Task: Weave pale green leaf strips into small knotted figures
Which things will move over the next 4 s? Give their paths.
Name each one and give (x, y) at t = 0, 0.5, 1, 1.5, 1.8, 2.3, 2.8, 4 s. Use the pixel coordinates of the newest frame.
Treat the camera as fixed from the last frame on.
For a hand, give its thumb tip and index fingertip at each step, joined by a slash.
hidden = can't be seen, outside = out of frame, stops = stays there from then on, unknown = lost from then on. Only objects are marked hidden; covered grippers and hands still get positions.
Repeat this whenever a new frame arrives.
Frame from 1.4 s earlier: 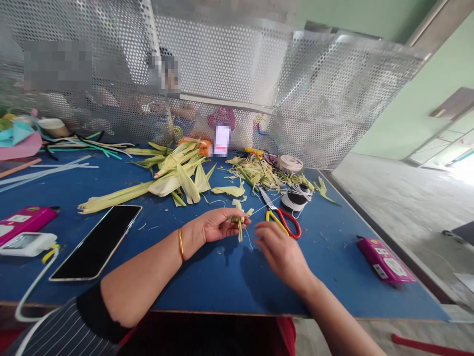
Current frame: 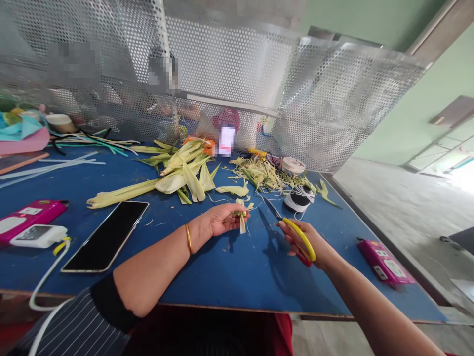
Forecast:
yellow and red handled scissors: (290, 231) (285, 240) stops
left hand: (247, 211)/(247, 211) (244, 206)/(245, 207) (248, 207)/(248, 209) (246, 203)/(245, 206) (249, 210)/(250, 210) (252, 207)/(251, 210) (251, 210)/(251, 211) (258, 215)/(257, 216)
right hand: (275, 221)/(278, 229) (276, 220)/(275, 220) (246, 207)/(249, 213) (254, 200)/(254, 206) (249, 204)/(249, 207) (252, 203)/(253, 209) (250, 203)/(254, 211) (254, 203)/(257, 209)

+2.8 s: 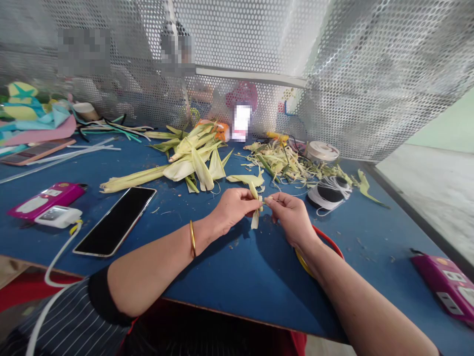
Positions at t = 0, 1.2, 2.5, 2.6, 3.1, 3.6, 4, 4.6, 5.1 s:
knotted pale green leaf figure: (256, 204) (262, 209) (260, 197) (257, 192) (254, 190) (259, 201) (261, 198) (258, 195) (264, 223)
left hand: (263, 204)/(263, 205) (271, 211)/(271, 212) (264, 199)/(263, 196) (259, 195)/(259, 193) (260, 196)/(258, 196) (261, 207)/(262, 206) (266, 202)/(264, 200) (254, 197)/(254, 199) (269, 230)/(259, 222)
right hand: (262, 195)/(267, 206) (268, 196)/(271, 203) (263, 199)/(265, 209) (262, 199)/(261, 209) (269, 199)/(265, 209) (275, 194)/(275, 206) (265, 201)/(266, 209) (271, 201)/(272, 210) (264, 210)/(264, 216)

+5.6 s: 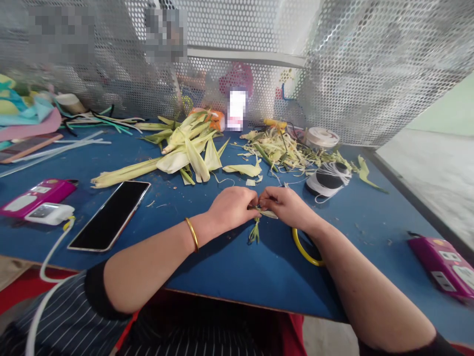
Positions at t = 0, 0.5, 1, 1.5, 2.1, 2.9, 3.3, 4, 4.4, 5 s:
left hand: (257, 214)/(253, 208) (243, 200)/(242, 204) (260, 196)/(252, 205) (267, 191)/(253, 202) (259, 205)/(259, 203) (263, 204)/(259, 205) (263, 204)/(259, 204) (259, 200)/(257, 201) stops
right hand: (263, 202)/(262, 207) (260, 205)/(260, 211) (259, 204)/(262, 210) (255, 205)/(258, 211) (259, 204)/(263, 209) (265, 198)/(260, 195) (260, 203)/(261, 205) (261, 209)/(264, 211) (264, 199)/(262, 200) (264, 195)/(260, 193)

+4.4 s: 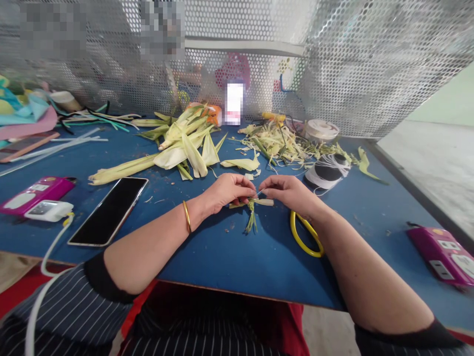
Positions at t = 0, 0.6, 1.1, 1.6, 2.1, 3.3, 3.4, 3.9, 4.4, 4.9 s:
knotted pale green leaf figure: (251, 207) (251, 207) (252, 204) (249, 200) (251, 198) (246, 199) (248, 196) (249, 204) (248, 204) (249, 208)
left hand: (256, 194)/(254, 193) (254, 196)/(254, 193) (248, 190)/(254, 191) (249, 187)/(253, 191) (248, 187)/(254, 190) (245, 182)/(244, 185) (248, 181)/(246, 185) (257, 187)/(251, 190) (256, 188)/(250, 192) (255, 194)/(248, 190)

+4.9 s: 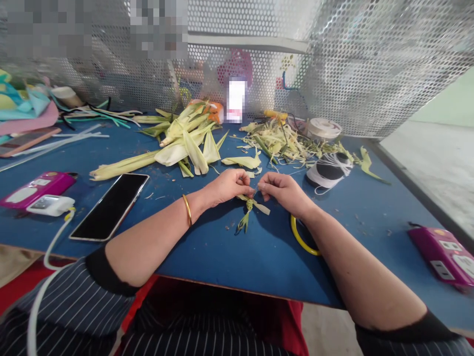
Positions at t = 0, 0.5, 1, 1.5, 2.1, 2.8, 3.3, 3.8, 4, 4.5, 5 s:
left hand: (256, 192)/(249, 187) (257, 192)/(257, 192) (256, 196)/(257, 196) (261, 198)/(258, 199) (260, 188)/(253, 185) (261, 190)/(252, 185) (258, 187)/(252, 184) (257, 193)/(255, 189) (257, 196)/(258, 193) stops
right hand: (256, 184)/(262, 191) (255, 186)/(260, 192) (256, 186)/(259, 191) (255, 185)/(257, 186) (258, 185)/(257, 185) (257, 188)/(260, 193) (256, 187)/(254, 188) (257, 184)/(259, 190) (258, 187)/(258, 192) (259, 180)/(261, 186) (261, 180)/(256, 172)

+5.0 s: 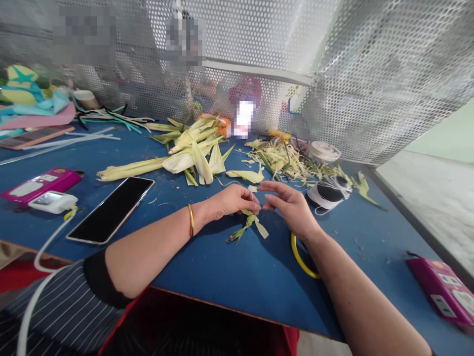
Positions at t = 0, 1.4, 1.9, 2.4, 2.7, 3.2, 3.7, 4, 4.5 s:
knotted pale green leaf figure: (250, 221) (251, 216) (251, 215) (250, 212) stops
thin white string piece: (262, 207) (258, 207) (257, 208) (257, 203) (258, 203) (259, 202) (258, 200) (252, 199) hidden
left hand: (262, 208)/(260, 209) (264, 206)/(254, 202) (259, 205)/(255, 200) (255, 203)/(256, 198) (253, 199)/(258, 197) (253, 198)/(259, 196) (252, 196)/(257, 195) (247, 195)/(253, 192) (257, 192)/(260, 193)
right hand: (265, 195)/(260, 187) (263, 204)/(261, 211) (263, 207)/(262, 213) (260, 209)/(254, 199) (259, 205)/(256, 199) (259, 203)/(260, 206) (266, 203)/(263, 205) (261, 210)/(263, 213) (258, 206)/(261, 208)

